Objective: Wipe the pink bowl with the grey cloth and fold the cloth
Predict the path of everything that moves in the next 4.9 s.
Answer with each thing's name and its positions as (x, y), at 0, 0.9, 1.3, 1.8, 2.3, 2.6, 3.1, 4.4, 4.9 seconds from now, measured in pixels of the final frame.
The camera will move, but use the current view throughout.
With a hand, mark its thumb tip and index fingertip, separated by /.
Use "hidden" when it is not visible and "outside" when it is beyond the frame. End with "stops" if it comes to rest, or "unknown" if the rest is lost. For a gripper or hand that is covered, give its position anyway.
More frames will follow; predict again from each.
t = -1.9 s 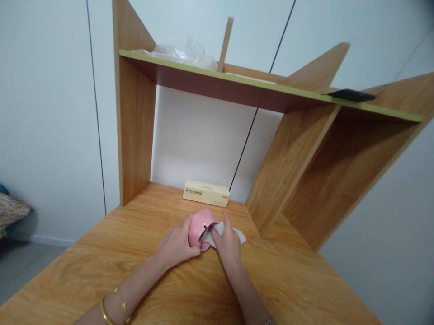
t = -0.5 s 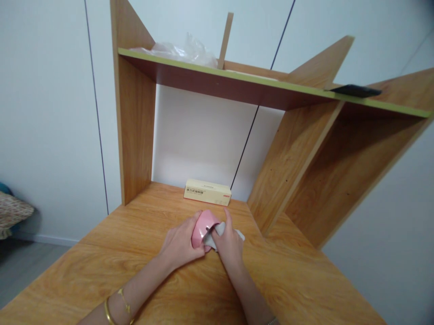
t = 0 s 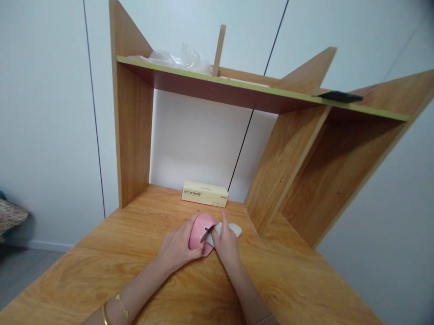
pink bowl: (202, 232) (202, 230) (202, 233) (206, 225) (201, 229) (202, 237) (203, 236) (201, 236) (190, 223)
grey cloth: (219, 232) (215, 232) (218, 233) (214, 235) (212, 236) (216, 233) (216, 233) (213, 232) (229, 233)
left hand: (201, 243)/(196, 214) (200, 246)/(197, 212) (200, 248)/(201, 215) (204, 241)/(191, 215) (198, 242)/(195, 214) (198, 249)/(199, 218) (200, 247)/(201, 217) (198, 245)/(198, 218) (180, 218)/(184, 228)
right hand: (215, 227)/(222, 211) (215, 227)/(223, 209) (214, 229)/(223, 210) (218, 228)/(224, 214) (213, 229)/(223, 212) (215, 228)/(224, 208) (215, 230)/(221, 211) (215, 225)/(225, 210) (238, 221)/(243, 218)

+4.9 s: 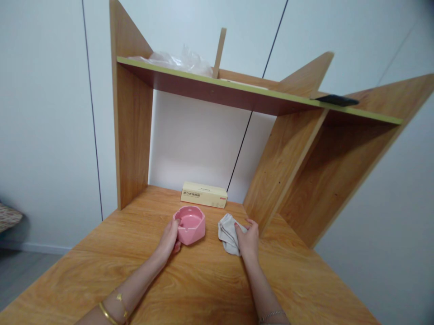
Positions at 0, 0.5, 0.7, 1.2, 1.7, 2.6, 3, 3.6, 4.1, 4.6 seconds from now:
pink bowl: (190, 225) (178, 208) (182, 209) (202, 222) (212, 222) (228, 223) stops
grey cloth: (229, 235) (185, 255) (192, 258) (192, 258) (192, 258) (195, 253) (209, 247) (201, 239) (207, 239) (199, 237)
left hand: (180, 219)/(183, 230) (170, 210)/(172, 219) (175, 212)/(174, 215) (194, 224)/(188, 211) (179, 226)/(185, 213) (179, 241)/(192, 235) (187, 248)/(191, 240) (175, 225)/(178, 223) (178, 233)/(182, 237) (180, 233)/(187, 232)
right hand: (237, 222)/(242, 219) (191, 237)/(188, 237) (207, 227)/(201, 221) (211, 222)/(211, 212) unknown

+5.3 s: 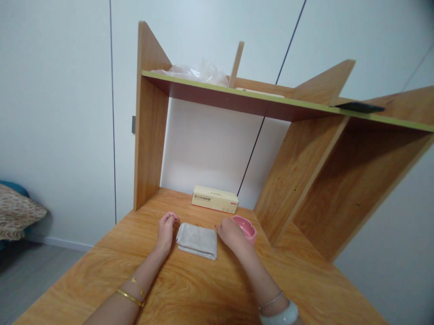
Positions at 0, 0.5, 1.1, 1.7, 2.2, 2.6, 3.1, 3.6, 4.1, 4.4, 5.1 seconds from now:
grey cloth: (197, 241) (233, 266) (253, 263) stops
left hand: (175, 218)/(177, 222) (175, 218)/(178, 222) (186, 223)/(189, 227) (204, 240)/(209, 241) (197, 236)/(203, 236) (198, 236)/(203, 236) (197, 236)/(203, 237) stops
right hand: (217, 226)/(216, 232) (248, 264)/(259, 271) (209, 249)/(206, 239) (195, 260)/(192, 239) stops

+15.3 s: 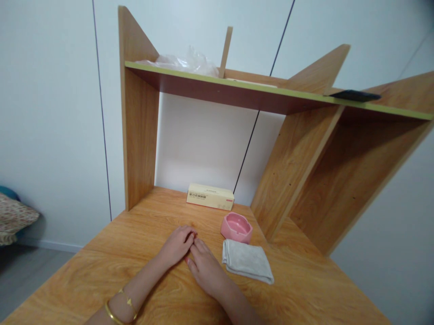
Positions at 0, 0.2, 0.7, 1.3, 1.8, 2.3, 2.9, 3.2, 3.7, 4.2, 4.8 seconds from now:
pink bowl: (237, 227) (237, 227) (237, 227) (237, 227) (237, 227) (237, 227) (237, 227) (234, 226) (183, 217) (173, 214) (173, 214)
left hand: (193, 235)/(197, 238) (193, 235)/(197, 238) (192, 235)/(197, 235) (192, 235)/(197, 235) (192, 235)/(197, 236) (192, 236)/(197, 236) (207, 249)/(203, 259) (212, 256)/(208, 265) (210, 266)/(203, 275) (212, 273)/(204, 283) (219, 301)/(210, 305)
right hand: (189, 261)/(184, 240) (189, 261)/(185, 240) (189, 261)/(184, 240) (188, 261)/(184, 240) (189, 261)/(184, 240) (194, 260)/(185, 242) (248, 222)/(252, 215) (245, 226)/(243, 230) (189, 216)/(192, 214) (197, 220)/(197, 221) (228, 250)/(219, 243)

